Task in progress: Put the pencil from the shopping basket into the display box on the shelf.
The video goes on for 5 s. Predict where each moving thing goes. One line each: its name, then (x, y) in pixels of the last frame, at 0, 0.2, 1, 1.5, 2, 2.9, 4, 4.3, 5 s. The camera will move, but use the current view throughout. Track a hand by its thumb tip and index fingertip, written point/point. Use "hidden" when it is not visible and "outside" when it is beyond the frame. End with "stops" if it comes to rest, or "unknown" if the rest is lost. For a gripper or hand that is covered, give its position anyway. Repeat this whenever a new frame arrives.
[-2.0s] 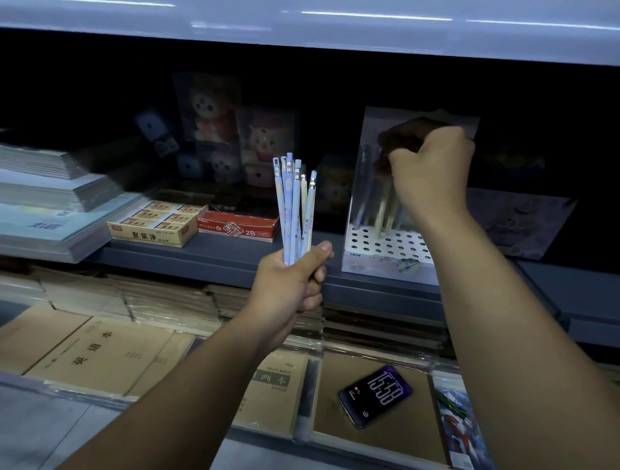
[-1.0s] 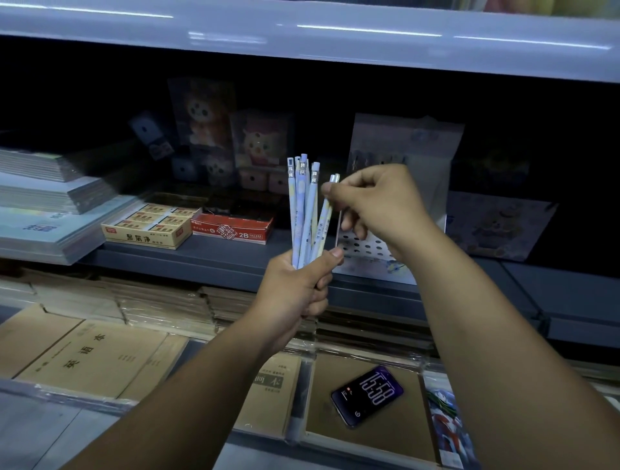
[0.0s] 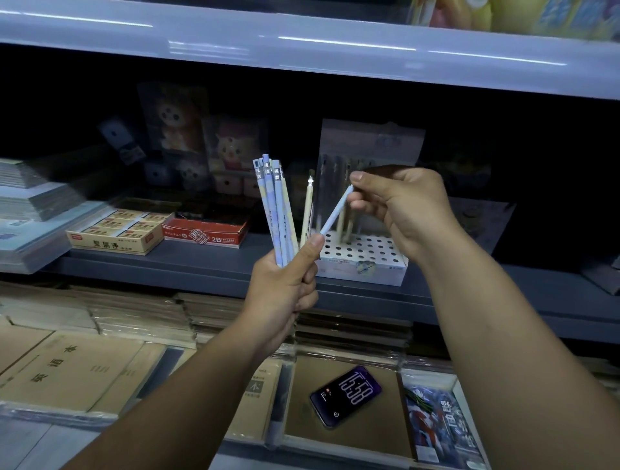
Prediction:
bunch of pastel pencils: (278, 216) (281, 219) (289, 224) (290, 221) (303, 221) (283, 225) (284, 223) (287, 223) (300, 227)
light blue pencil: (331, 219) (351, 215) (380, 203) (375, 201) (376, 200) (379, 200) hidden hidden hidden
pale yellow pencil: (306, 221) (310, 223) (318, 228) (319, 224) (339, 230) (374, 210) (354, 211) (354, 210) hidden
pale yellow pencil: hidden hidden hidden hidden hidden hidden hidden (303, 221) (330, 223)
left hand: (319, 239)/(311, 257) (314, 237)/(316, 259) (321, 243)/(324, 264) (320, 243)/(324, 264) (338, 252)/(336, 266) (309, 243)/(322, 262) (311, 244)/(324, 263) (314, 246)/(326, 264) (329, 254)/(340, 270)
right hand: (352, 181)/(355, 186) (395, 172)/(395, 174) (407, 172)/(396, 165) (390, 184)/(386, 180) (344, 194)/(346, 209) (424, 175)/(416, 170) (378, 184)/(363, 188) (372, 184)/(363, 183) (342, 176)/(344, 183)

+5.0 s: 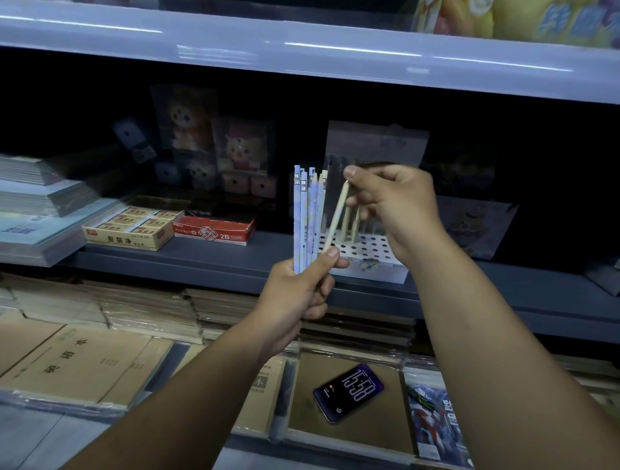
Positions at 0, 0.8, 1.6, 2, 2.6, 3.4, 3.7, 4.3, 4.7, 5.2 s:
bunch of pastel pencils: (306, 225) (298, 227) (293, 224) (301, 223) (296, 224) (296, 227) (296, 228) (298, 227) (234, 206) (221, 204)
pale yellow pencil: (335, 221) (363, 209) (349, 209) hidden hidden hidden hidden hidden hidden hidden
pale yellow pencil: hidden (310, 224) (321, 220) (334, 220) (345, 211) (371, 209) (360, 210) stops
light blue pencil: hidden hidden hidden hidden (308, 231) (316, 233) (325, 231) (327, 231) (318, 205) (288, 234)
lavender pencil: hidden hidden hidden hidden hidden hidden hidden hidden (250, 203) (237, 200)
left hand: (334, 251)/(345, 267) (320, 249)/(334, 257) (319, 244)/(331, 252) (326, 244)/(345, 244) (324, 244)/(340, 250) (325, 246)/(342, 237) (325, 250)/(351, 239) (326, 258)/(356, 250) (280, 225)/(279, 230) (271, 217)/(277, 226)
right hand: (347, 176)/(350, 183) (392, 170)/(385, 173) (358, 169)/(366, 187) (343, 189)/(344, 198) (366, 174)/(368, 188) (398, 164)/(393, 171) (369, 181)/(371, 193) (338, 187)/(338, 196) (365, 178)/(363, 188) (315, 245)/(317, 251)

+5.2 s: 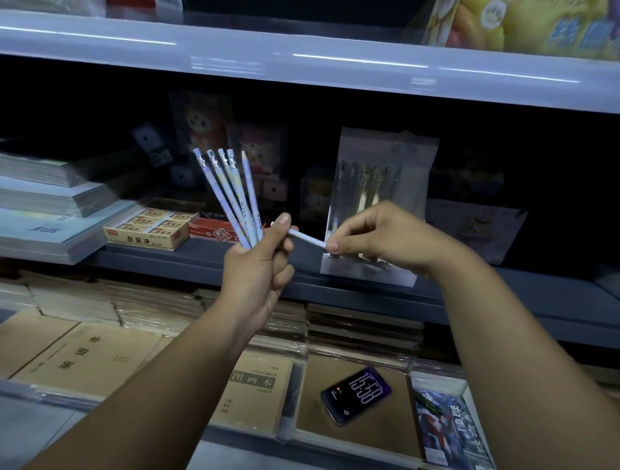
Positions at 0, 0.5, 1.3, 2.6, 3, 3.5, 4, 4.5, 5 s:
bunch of pastel pencils: (238, 206) (291, 215) (307, 225) (304, 222) (307, 216) (301, 214) (226, 203) (233, 205) (273, 209)
light blue pencil: (302, 236) (339, 221) (393, 212) (387, 210) hidden hidden hidden hidden hidden
lavender pencil: (254, 204) (305, 219) hidden hidden (326, 218) (338, 219) (323, 206) (282, 215) (314, 235)
left hand: (286, 220)/(291, 229) (332, 255)/(332, 257) (331, 250)/(343, 266) (320, 229)/(321, 257) (326, 230)/(325, 260) (331, 237)/(347, 247) (281, 217)/(284, 220) (286, 223)/(292, 223) (316, 247)/(319, 253)
right hand: (328, 247)/(330, 253) (341, 220)/(339, 223) (436, 179)/(430, 187) (400, 199)/(387, 194) (366, 181)/(364, 189) (358, 180)/(355, 186) (375, 195)/(374, 196) (325, 245)/(327, 245) (328, 211)/(326, 211)

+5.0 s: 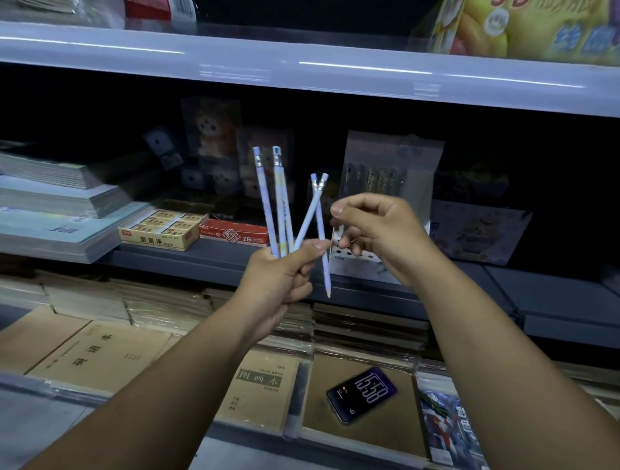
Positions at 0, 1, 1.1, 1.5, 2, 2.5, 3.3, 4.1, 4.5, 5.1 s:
bunch of pastel pencils: (282, 210) (296, 234) (294, 233) (290, 233) (294, 233) (294, 228) (318, 225) (319, 230) (316, 228) (328, 232)
lavender pencil: (322, 235) (361, 193) (358, 192) (357, 199) (354, 200) (353, 203) hidden (355, 203) stops
light blue pencil: hidden hidden hidden hidden hidden hidden (354, 225) (406, 216) (406, 212) (396, 211)
left hand: (323, 247)/(327, 253) (314, 250)/(328, 266) (315, 249)/(327, 267) (312, 251)/(317, 268) (313, 252)/(319, 268) (314, 250)/(322, 266) (360, 260)/(359, 260) (342, 250)/(362, 263) (337, 247)/(352, 265) (318, 234)/(341, 274)
right hand: (335, 212)/(333, 213) (383, 165)/(379, 151) (384, 160)/(378, 157) (372, 165)/(369, 163) (367, 169)/(366, 156) (367, 179)/(362, 172) (367, 183)/(364, 187) (452, 185)/(450, 179) (436, 182)/(429, 174) (414, 189)/(411, 185)

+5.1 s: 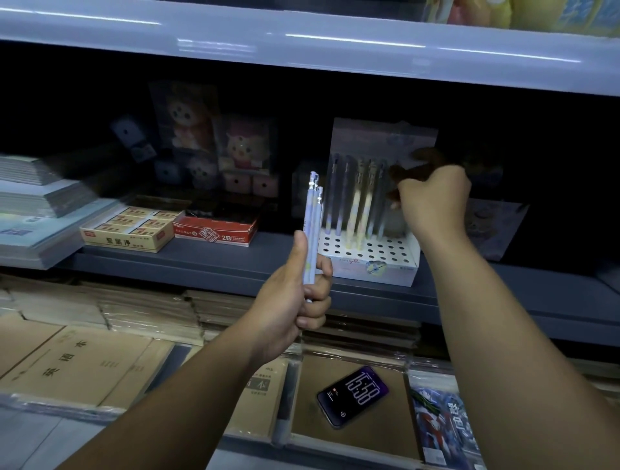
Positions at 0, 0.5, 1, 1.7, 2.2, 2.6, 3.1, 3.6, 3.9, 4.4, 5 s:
bunch of pastel pencils: (313, 231) (326, 226) (337, 239) (329, 232) (312, 240) (313, 239) (310, 238) (312, 239) (313, 239) (315, 238) (328, 237)
light blue pencil: hidden hidden (340, 251) (359, 235) (388, 215) stops
left hand: (302, 233)/(327, 276) (318, 229)/(357, 264) (339, 262)/(354, 261) (335, 259)/(347, 258) (321, 255)/(331, 254) (318, 258)/(331, 256) (316, 257)/(329, 255) (317, 258)/(330, 255) (317, 257)/(330, 255) (319, 257)/(333, 254) (335, 260)/(350, 257)
right hand: (405, 182)/(403, 177) (335, 193)/(327, 202) (350, 201)/(344, 211) (384, 184)/(380, 188) (434, 173)/(424, 172) (426, 166)/(415, 171) (418, 176)/(399, 177) (414, 185)/(401, 192) (405, 185)/(398, 191) (402, 172)/(409, 172) (358, 181)/(361, 188)

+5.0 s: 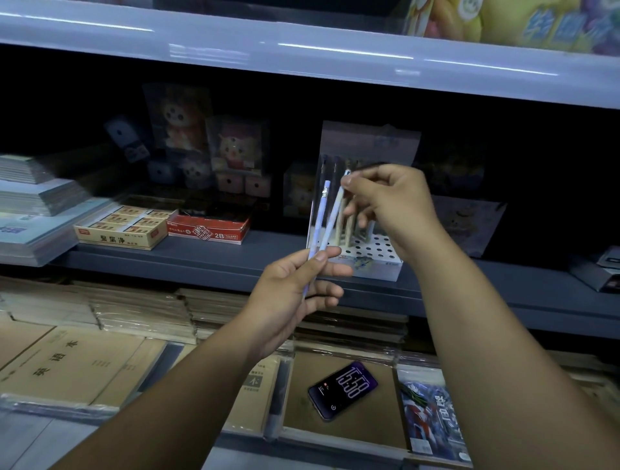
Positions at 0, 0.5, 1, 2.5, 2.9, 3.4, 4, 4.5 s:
light blue pencil: (331, 222) (378, 203) (368, 209) hidden hidden hidden hidden hidden
lavender pencil: hidden (303, 236) (303, 235) (325, 232) (328, 225) (330, 202) stops
left hand: (323, 255)/(338, 253) (310, 257)/(326, 257) (296, 260)/(322, 255) (330, 263)/(320, 248) (322, 255)/(318, 247) (310, 241)/(305, 237) (304, 248)/(309, 247) (305, 247)/(308, 245)
right hand: (345, 181)/(347, 188) (416, 166)/(408, 165) (390, 181)/(380, 185) (328, 184)/(335, 189) (341, 174)/(343, 181) (357, 158)/(347, 158) (348, 156)/(339, 158) (342, 167)/(335, 161)

